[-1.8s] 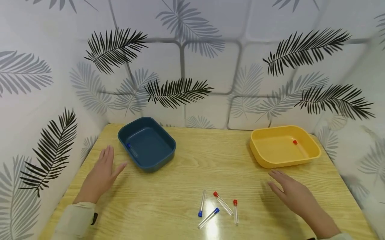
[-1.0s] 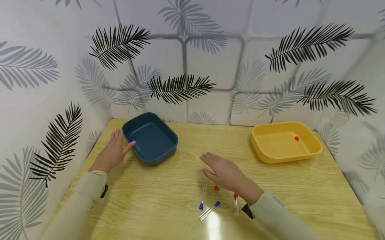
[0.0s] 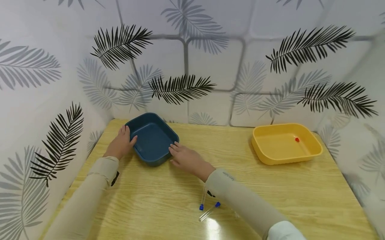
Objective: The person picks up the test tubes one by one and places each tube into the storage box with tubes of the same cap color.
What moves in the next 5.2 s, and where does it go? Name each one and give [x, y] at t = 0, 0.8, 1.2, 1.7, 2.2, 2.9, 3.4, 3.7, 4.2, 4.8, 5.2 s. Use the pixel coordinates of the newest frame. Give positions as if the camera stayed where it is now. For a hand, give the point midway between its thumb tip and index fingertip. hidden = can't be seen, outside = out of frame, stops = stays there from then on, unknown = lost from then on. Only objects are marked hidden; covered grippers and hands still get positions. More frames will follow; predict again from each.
dark blue storage box: [151, 139] [152, 138] [156, 138] [160, 139] [165, 140] [173, 143] [178, 144] [181, 144] [182, 146] stops
left hand: [138, 131] [137, 130] [140, 130] [145, 130] [151, 129] [161, 129] [167, 129] unknown
right hand: [173, 152] [175, 151] [177, 153] [179, 157] [182, 162] [185, 168] [187, 171] [187, 173] [188, 175] unknown

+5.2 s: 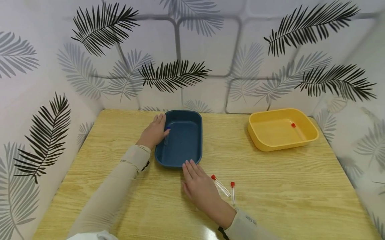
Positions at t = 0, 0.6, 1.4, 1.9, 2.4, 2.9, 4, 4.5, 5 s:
yellow storage box: [283, 129] [283, 129] [283, 129] [283, 129] [282, 129] [281, 129] [264, 130] [258, 130] [253, 133]
right hand: [185, 170] [192, 167] [279, 133] [302, 127] [300, 128] [299, 133] [280, 125] [271, 118] [262, 117]

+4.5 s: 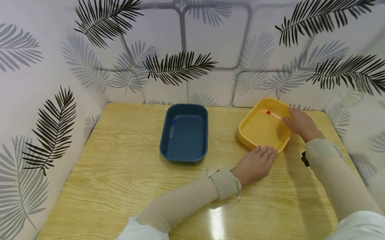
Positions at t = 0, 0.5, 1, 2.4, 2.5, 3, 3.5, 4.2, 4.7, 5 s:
yellow storage box: [266, 126] [260, 129] [253, 131] [243, 135] stops
left hand: [268, 155] [268, 157] [266, 158] [262, 163] [261, 163] [260, 164] [262, 165] [228, 136] [224, 140] [224, 143]
right hand: [280, 113] [271, 112] [261, 112] [242, 112] [241, 112] [239, 113] [240, 112] [269, 116] [251, 169] [243, 181]

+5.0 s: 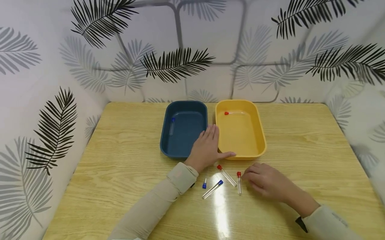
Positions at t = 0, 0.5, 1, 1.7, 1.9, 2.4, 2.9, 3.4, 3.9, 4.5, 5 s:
red-capped test tube: [239, 183] [236, 183] [236, 186] [241, 187] [242, 187] [243, 185] [249, 167] [253, 144] [248, 124] [239, 118] [234, 119]
right hand: [243, 176] [237, 178] [238, 180] [242, 184] [242, 184] [245, 181] [250, 166] [251, 144] [246, 124] [239, 117] [233, 117]

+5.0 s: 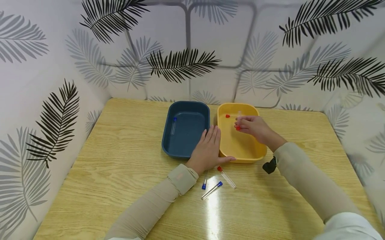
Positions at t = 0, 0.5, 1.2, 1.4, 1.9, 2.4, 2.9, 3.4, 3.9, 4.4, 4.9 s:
red-capped test tube: [239, 121] [234, 123] [234, 128] [233, 127] [233, 128] [232, 128] [228, 133] stops
right hand: [235, 120] [231, 122] [231, 125] [230, 125] [230, 126] [230, 126] [230, 126] [234, 126] [248, 131] [256, 160] [237, 170]

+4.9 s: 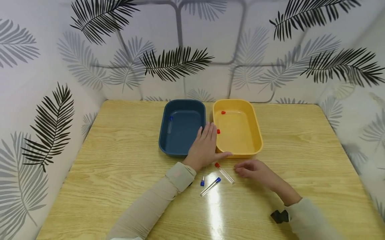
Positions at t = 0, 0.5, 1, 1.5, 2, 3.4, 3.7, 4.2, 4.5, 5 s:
red-capped test tube: [225, 173] [224, 173] [224, 171] [224, 172] [225, 174] [250, 158] [251, 146] [244, 134] [239, 133] [236, 127]
right hand: [234, 165] [221, 168] [221, 168] [222, 169] [222, 170] [245, 155] [245, 144] [239, 134] [235, 132] [233, 125]

